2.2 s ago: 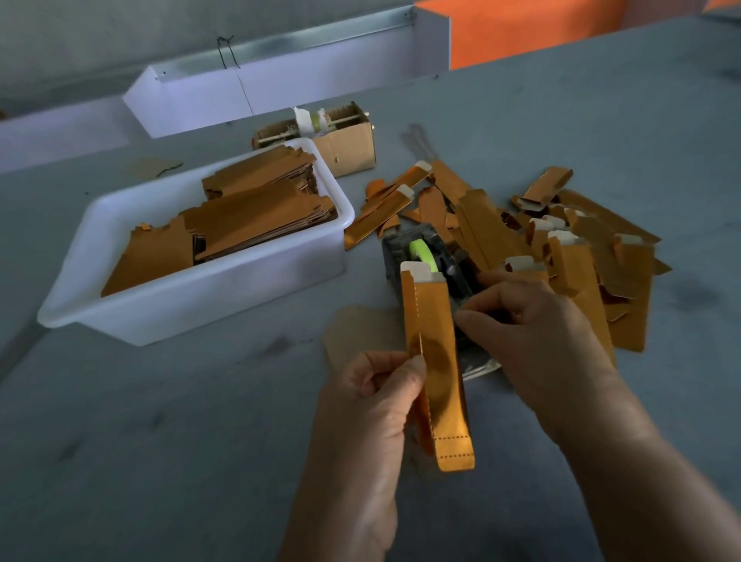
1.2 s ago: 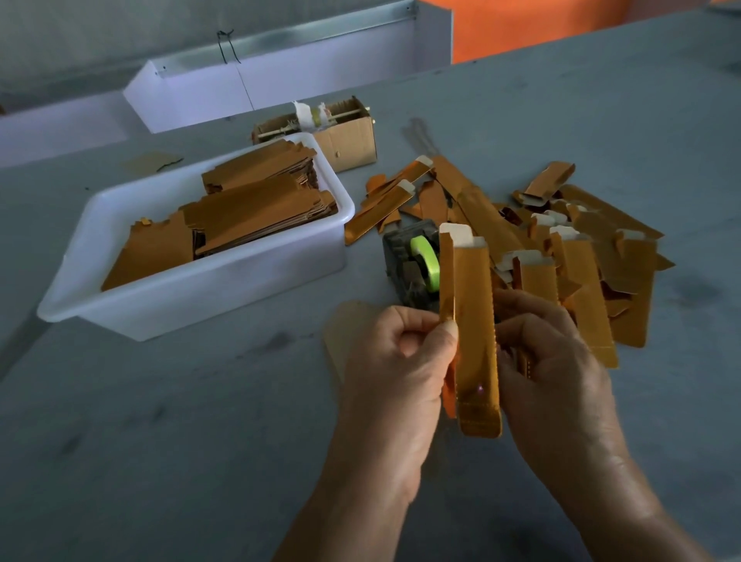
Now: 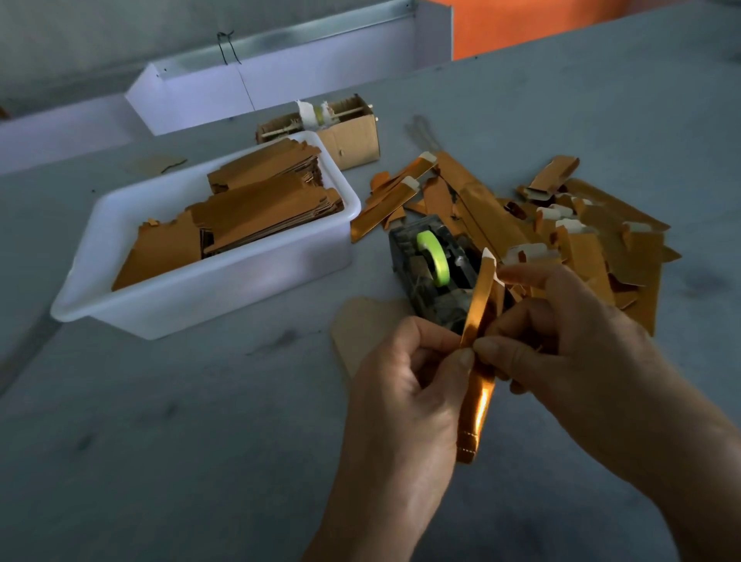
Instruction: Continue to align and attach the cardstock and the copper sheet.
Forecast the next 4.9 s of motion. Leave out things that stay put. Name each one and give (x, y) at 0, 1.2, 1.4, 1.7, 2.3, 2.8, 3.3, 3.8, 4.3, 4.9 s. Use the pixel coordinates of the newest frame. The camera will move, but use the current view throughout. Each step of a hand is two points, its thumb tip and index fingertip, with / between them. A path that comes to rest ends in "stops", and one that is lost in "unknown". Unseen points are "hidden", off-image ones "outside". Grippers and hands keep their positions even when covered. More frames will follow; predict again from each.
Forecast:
copper cardstock carton: (480, 353) (541, 283) (521, 250) (492, 223) stops
copper cardstock carton: (361, 324) (361, 324) (396, 365) (378, 374) (411, 369) (404, 358) (425, 395) (453, 400) (476, 355) (434, 378)
left hand: (475, 345)/(483, 356) (384, 338)/(337, 332) (392, 349)/(341, 338) (351, 356)/(337, 354) (447, 378)/(423, 347) (441, 377)/(441, 365) (441, 370)/(454, 385) (442, 365)/(437, 345) (458, 431)/(450, 402) (426, 372)/(433, 380)
right hand: (464, 347)/(483, 262) (527, 242)/(527, 230) (539, 243)/(562, 209) (529, 282)/(533, 272) (444, 388)/(436, 382) (421, 386)/(430, 357) (449, 393)/(452, 356) (469, 373)/(443, 352) (457, 373)/(445, 379) (513, 291)/(461, 307)

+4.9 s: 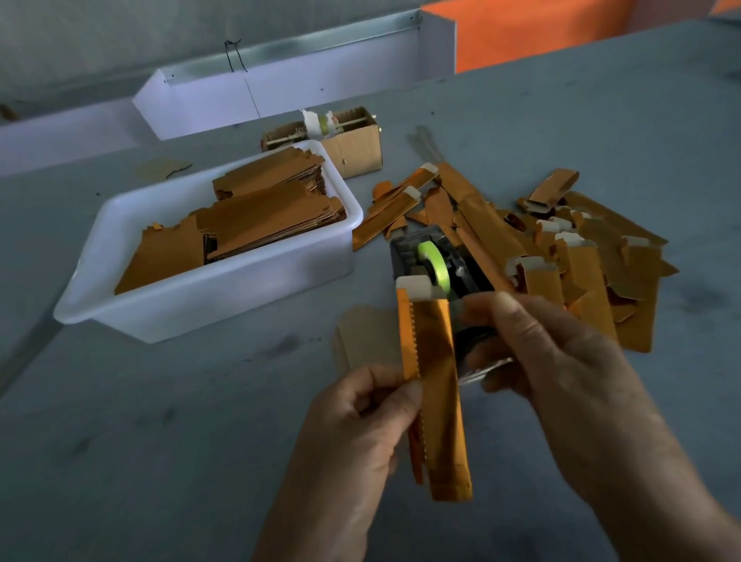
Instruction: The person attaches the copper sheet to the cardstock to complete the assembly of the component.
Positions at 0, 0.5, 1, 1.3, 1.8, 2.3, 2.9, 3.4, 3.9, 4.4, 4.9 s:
copper cardstock carton: (433, 388) (429, 368) (447, 345) (461, 351) (444, 336) (478, 322) (482, 318) (486, 339) (484, 373) (476, 366) (465, 363)
left hand: (425, 381)/(432, 389) (413, 364)/(425, 376) (434, 340)/(444, 353) (450, 347)/(473, 360) (434, 339)/(440, 343) (465, 307)/(466, 315) (468, 307)/(471, 313) (476, 324)/(485, 328) (474, 366)/(494, 367) (461, 354)/(484, 380) (450, 358)/(468, 383)
right hand: (511, 304)/(460, 318) (504, 306)/(494, 304) (460, 311)/(464, 318) (476, 299)/(472, 307) (482, 340)/(488, 355) (482, 342)/(484, 352) (492, 344)/(494, 351) (533, 354)/(498, 335) (471, 358)/(484, 264) (464, 364)/(481, 287) (448, 382)/(493, 296)

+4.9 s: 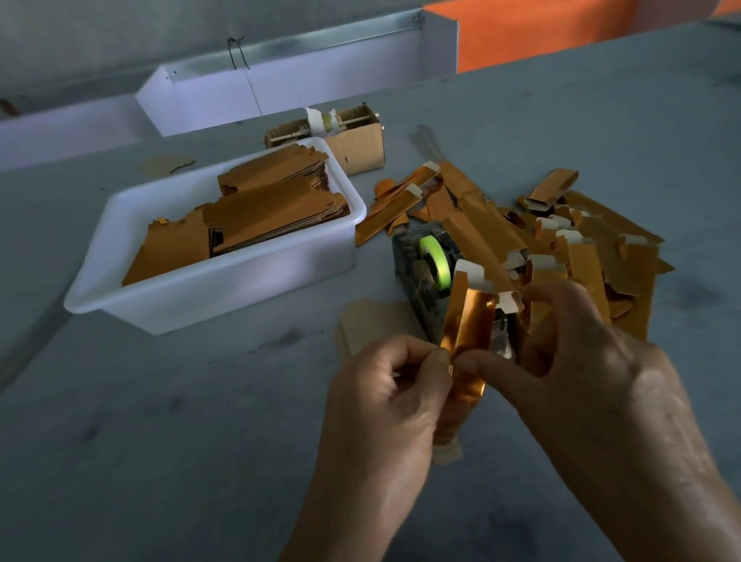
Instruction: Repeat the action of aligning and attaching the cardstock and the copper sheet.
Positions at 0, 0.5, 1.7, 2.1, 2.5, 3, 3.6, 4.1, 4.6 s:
copper cardstock carton: (465, 351) (528, 290) (453, 202) stops
copper cardstock carton: (373, 322) (373, 322) (388, 360) (358, 364) (335, 357) (383, 357) (400, 354) (401, 373) (439, 398)
left hand: (451, 348)/(468, 371) (397, 334)/(371, 336) (375, 345)/(335, 330) (328, 353)/(322, 350) (285, 312)/(296, 310) (349, 331)/(358, 337) (416, 354)/(403, 336) (412, 358)/(421, 371) (434, 375)/(426, 373)
right hand: (449, 368)/(493, 289) (521, 264)/(514, 223) (417, 447)/(437, 394) (410, 448)/(420, 410) (418, 390)/(415, 379) (449, 355)/(413, 356) (411, 391)/(426, 361) (421, 397)/(413, 358) (459, 370)/(434, 357)

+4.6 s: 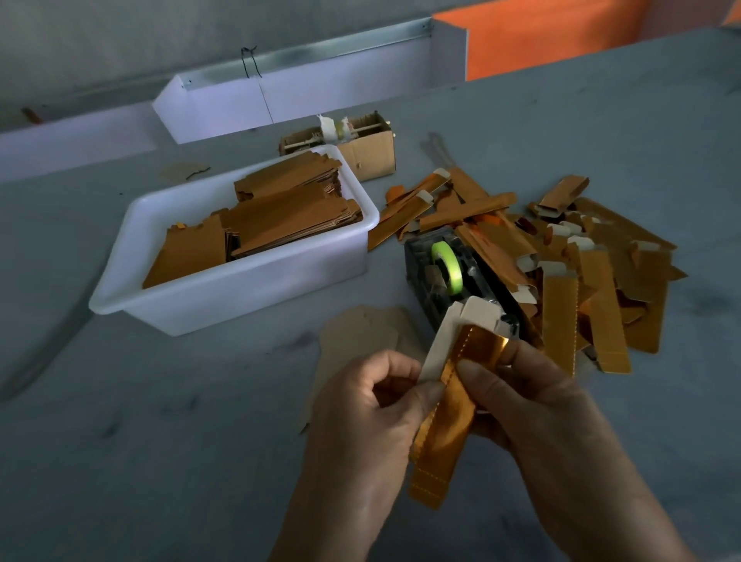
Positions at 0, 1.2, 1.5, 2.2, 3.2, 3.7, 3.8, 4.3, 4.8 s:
copper cardstock carton: (454, 400) (436, 368) (446, 334) (467, 322) (492, 324) (497, 331) (496, 340) (490, 353) (488, 349)
left hand: (447, 377)/(439, 375) (429, 372)/(429, 376) (439, 337)/(439, 341) (455, 324)/(458, 325) (477, 319)/(479, 321) (481, 330)/(483, 338) (486, 339)/(489, 347) (490, 352)/(498, 351) (473, 343)/(489, 353)
right hand: (474, 372)/(448, 359) (520, 301)/(515, 311) (487, 300)/(484, 306) (489, 292)/(483, 301) (495, 337)/(494, 344) (541, 347)/(507, 327) (523, 350)/(490, 330) (486, 355)/(502, 278) (478, 354)/(494, 286)

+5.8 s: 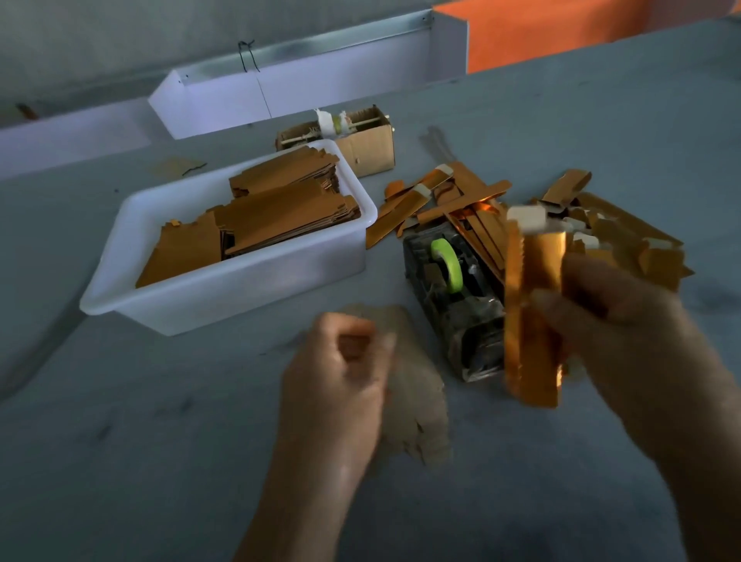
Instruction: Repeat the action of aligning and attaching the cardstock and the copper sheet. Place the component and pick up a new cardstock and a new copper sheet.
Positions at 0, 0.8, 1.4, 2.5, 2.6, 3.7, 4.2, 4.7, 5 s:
copper cardstock carton: (535, 307) (570, 305) stops
copper cardstock carton: (376, 348) (358, 387) (417, 371) (434, 365) (437, 365) (469, 391) (486, 351) (420, 336) (442, 338)
left hand: (392, 334)/(375, 333) (359, 361)/(333, 365) (408, 359)/(415, 351) (455, 370)/(449, 362) (463, 363)/(459, 371) (456, 371)/(469, 365) (464, 429)/(463, 376) (401, 329)/(412, 338) (427, 332)/(431, 341)
right hand: (528, 295)/(526, 300) (518, 277)/(519, 249) (501, 309)/(498, 300) (447, 371)/(463, 358) (465, 364)/(455, 364) (462, 364)/(455, 360) (475, 359)/(454, 364) (519, 287)/(510, 287) (479, 303)/(480, 315)

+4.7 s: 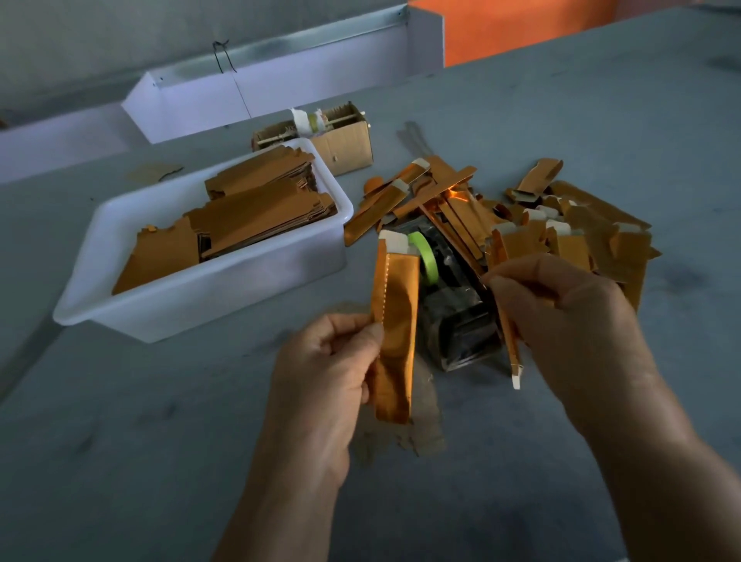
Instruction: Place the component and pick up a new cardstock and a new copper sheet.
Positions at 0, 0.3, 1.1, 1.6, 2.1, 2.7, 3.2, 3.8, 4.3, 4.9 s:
copper cardstock carton: (396, 328) (418, 329) (444, 316) (469, 308) (468, 311) (460, 339) (464, 312) (461, 303) (515, 243) (521, 267)
copper cardstock carton: (325, 346) (325, 346) (325, 346) (325, 346) (325, 346) (325, 346) (325, 346) (325, 346) (367, 373) (356, 354)
left hand: (377, 322)/(387, 331) (403, 323)/(406, 332) (428, 307)/(435, 318) (457, 297)/(459, 302) (455, 310)/(456, 315) (454, 337)/(467, 334) (445, 318)/(462, 334) (416, 308)/(432, 296) (351, 368)/(319, 363) (351, 368)/(330, 351)
right hand: (489, 274)/(481, 275) (453, 293)/(454, 304) (464, 317)/(473, 331) (476, 321)/(478, 320) (493, 328)/(462, 320) (453, 341)/(464, 253) (446, 321)/(468, 251) (449, 292)/(453, 281) (519, 232)/(524, 199) (358, 366)/(372, 347)

